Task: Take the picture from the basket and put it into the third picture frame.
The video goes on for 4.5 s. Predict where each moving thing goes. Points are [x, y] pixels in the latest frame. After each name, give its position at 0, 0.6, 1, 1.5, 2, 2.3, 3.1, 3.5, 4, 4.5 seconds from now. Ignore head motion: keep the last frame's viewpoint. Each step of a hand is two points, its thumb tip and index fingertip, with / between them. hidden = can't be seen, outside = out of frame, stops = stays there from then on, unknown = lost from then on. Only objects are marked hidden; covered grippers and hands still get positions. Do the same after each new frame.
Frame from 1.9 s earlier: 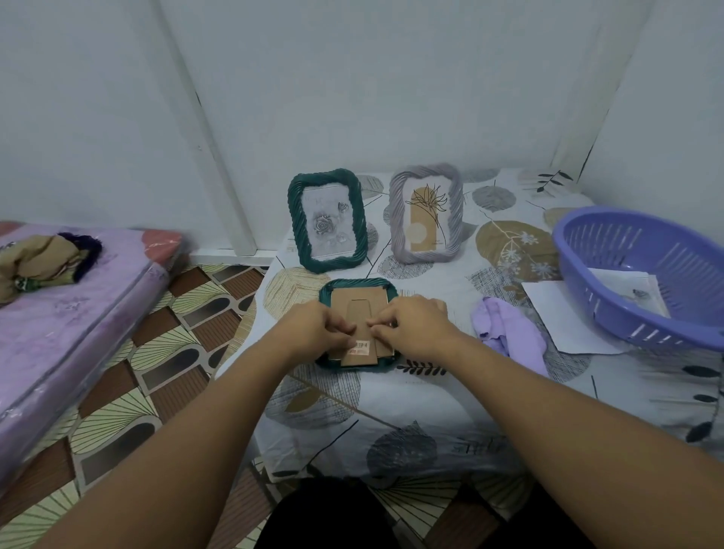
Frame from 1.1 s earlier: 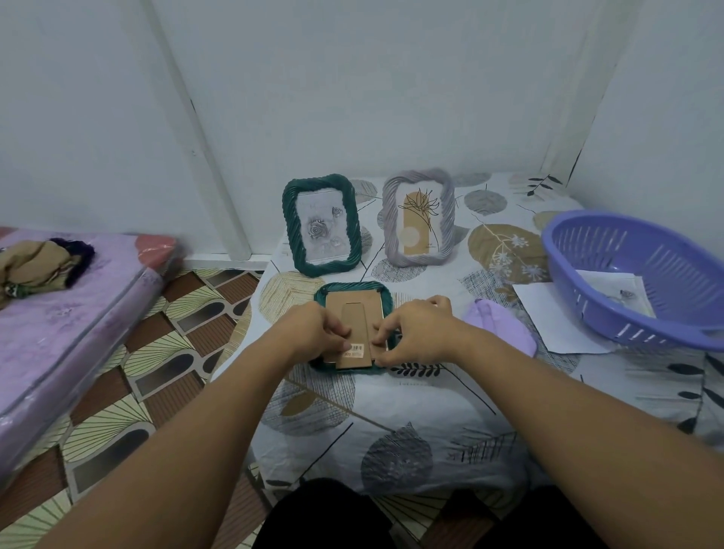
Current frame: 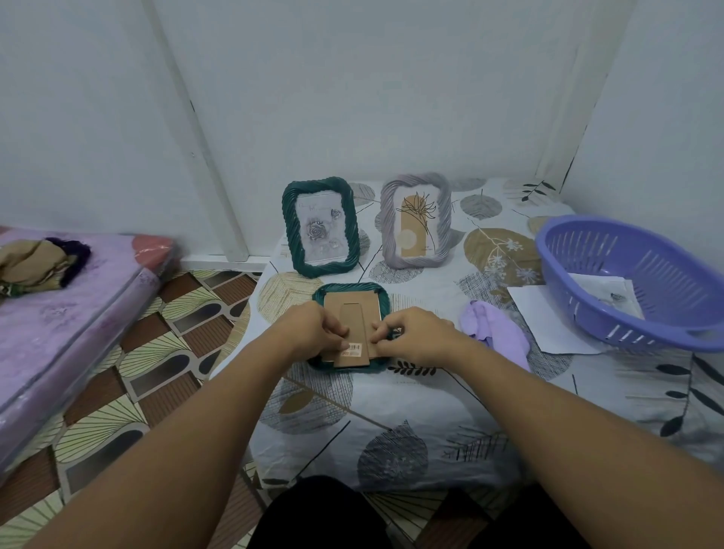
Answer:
left hand: [349, 343]/[347, 334] [348, 342]/[347, 331] [348, 343]/[347, 332] [367, 346]/[356, 348] [364, 345]/[349, 349] [364, 345]/[352, 350] [361, 345]/[345, 350] [362, 341]/[351, 350] [319, 314]/[298, 307] [309, 322]/[315, 318]
right hand: [371, 349]/[368, 346] [374, 356]/[377, 344] [376, 353]/[379, 352] [378, 351]/[376, 352] [381, 358]/[377, 354] [378, 359]/[378, 357] [374, 356]/[381, 355] [375, 337]/[377, 342] [370, 323]/[380, 330] [356, 331]/[360, 313]

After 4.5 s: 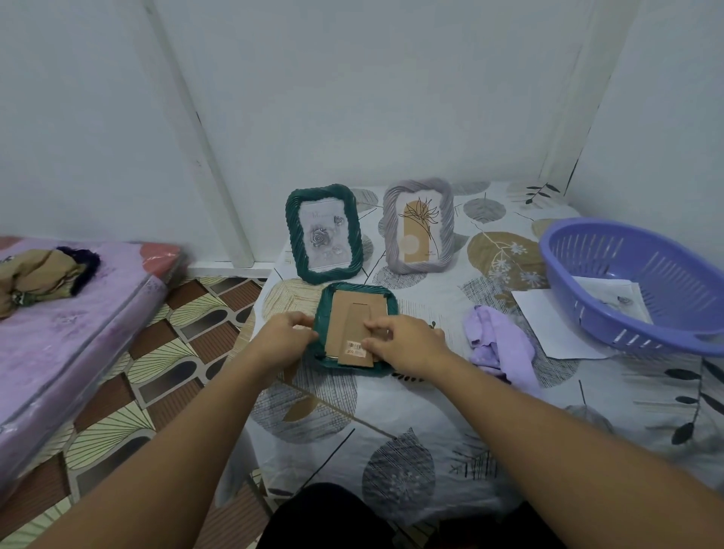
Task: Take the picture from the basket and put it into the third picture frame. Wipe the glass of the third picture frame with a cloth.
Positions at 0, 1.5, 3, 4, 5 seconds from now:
green rope-edged picture frame with cat picture: [355, 328] [403, 311] [400, 311] [396, 312] [394, 313]
lilac cloth: [501, 345] [501, 345] [440, 320] [401, 309] [400, 322]
left hand: [313, 329]/[319, 325] [367, 306]/[374, 308] [382, 312]/[385, 293] [376, 319]/[379, 297] [376, 322]/[376, 297]
right hand: [360, 338]/[364, 320] [425, 290]/[419, 282] [405, 289]/[404, 276] [396, 314]/[381, 300] [394, 325]/[381, 312]

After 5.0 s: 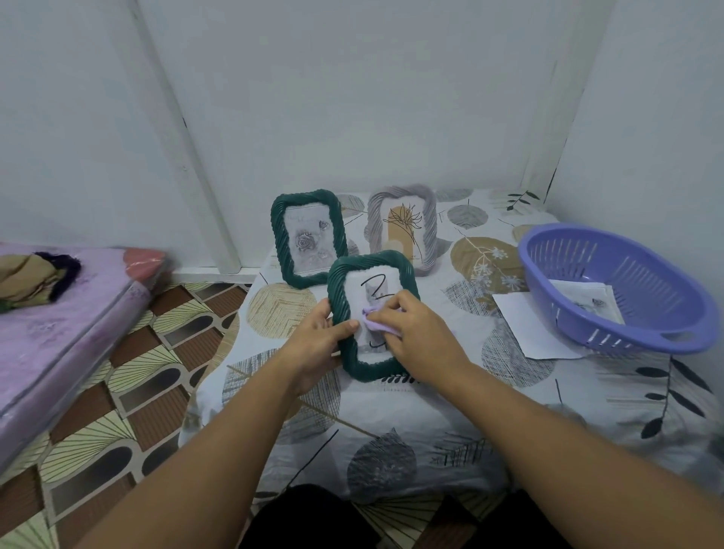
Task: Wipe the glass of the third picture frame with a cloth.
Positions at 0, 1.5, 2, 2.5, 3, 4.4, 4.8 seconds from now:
lilac cloth: [381, 324] [378, 306] [378, 320] [379, 309] [374, 320] [374, 291] [385, 287]
right hand: [377, 328]/[364, 315] [375, 314]/[373, 313] [370, 324]/[367, 324] [373, 318]/[371, 317] [369, 329]/[368, 326] [359, 294]/[359, 288] [368, 281]/[369, 273]

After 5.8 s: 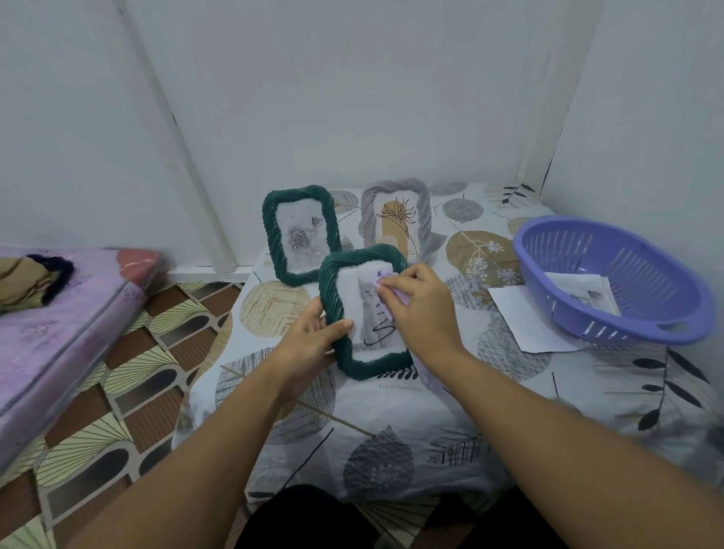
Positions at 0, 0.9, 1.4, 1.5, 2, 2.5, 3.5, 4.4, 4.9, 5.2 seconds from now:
lilac cloth: [396, 295] [399, 300] [398, 303] [399, 300] [397, 309] [395, 313] [396, 306] [396, 320] [398, 330] [398, 331]
right hand: [380, 285]/[380, 278] [383, 290]/[383, 282] [385, 292]/[385, 284] [388, 289]/[388, 281] [389, 297]/[389, 289] [383, 308]/[381, 300] [387, 297]/[387, 290] [390, 312]/[390, 303] [388, 322]/[387, 313] [386, 325]/[385, 316]

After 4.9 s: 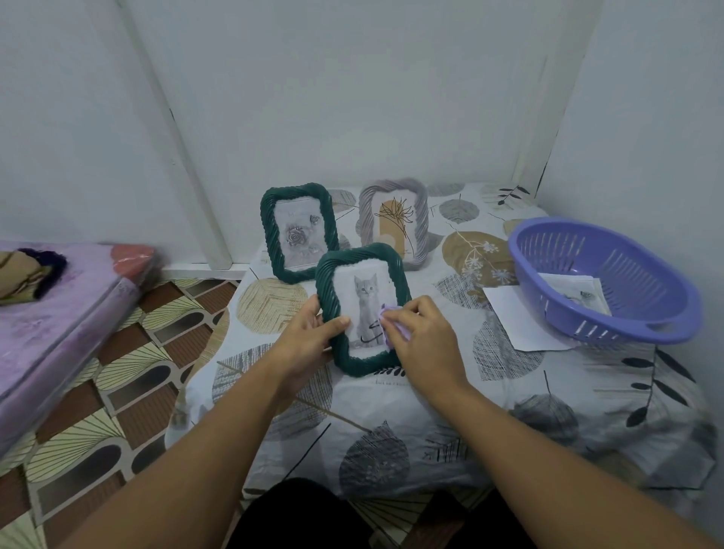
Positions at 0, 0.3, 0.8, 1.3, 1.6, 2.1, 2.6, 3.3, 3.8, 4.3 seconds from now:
lilac cloth: [394, 327] [394, 328] [396, 327] [392, 334] [391, 333] [385, 337] [386, 341] [400, 325] [391, 342] [387, 343]
right hand: [384, 319]/[383, 310] [382, 321]/[381, 314] [387, 319]/[387, 310] [383, 320]/[383, 312] [382, 322]/[382, 314] [376, 325]/[376, 320] [374, 332]/[374, 329] [391, 316]/[391, 311] [379, 338]/[378, 336] [375, 341]/[374, 337]

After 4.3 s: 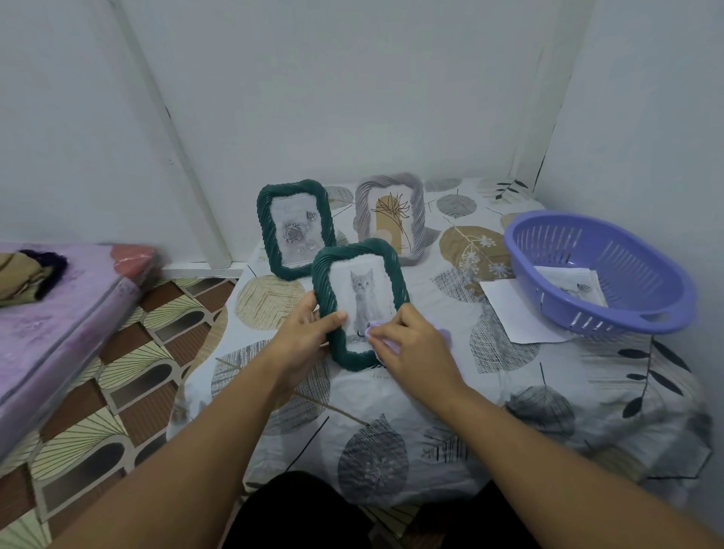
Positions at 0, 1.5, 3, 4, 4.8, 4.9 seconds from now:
green rope-edged picture frame with cat picture: [362, 304] [363, 304] [362, 306] [343, 297] [398, 238] [415, 219]
lilac cloth: [384, 337] [396, 337] [390, 296] [425, 340] [431, 345] [431, 345]
left hand: [346, 316]/[347, 289] [346, 316]/[348, 292] [346, 315]/[347, 290] [320, 304]/[324, 284] [372, 243]/[383, 229] [386, 219]/[397, 216]
right hand: [371, 336]/[370, 332] [355, 336]/[359, 338] [383, 284]/[384, 282] [405, 293]/[406, 294] [458, 200]/[412, 223] [465, 191]/[429, 210]

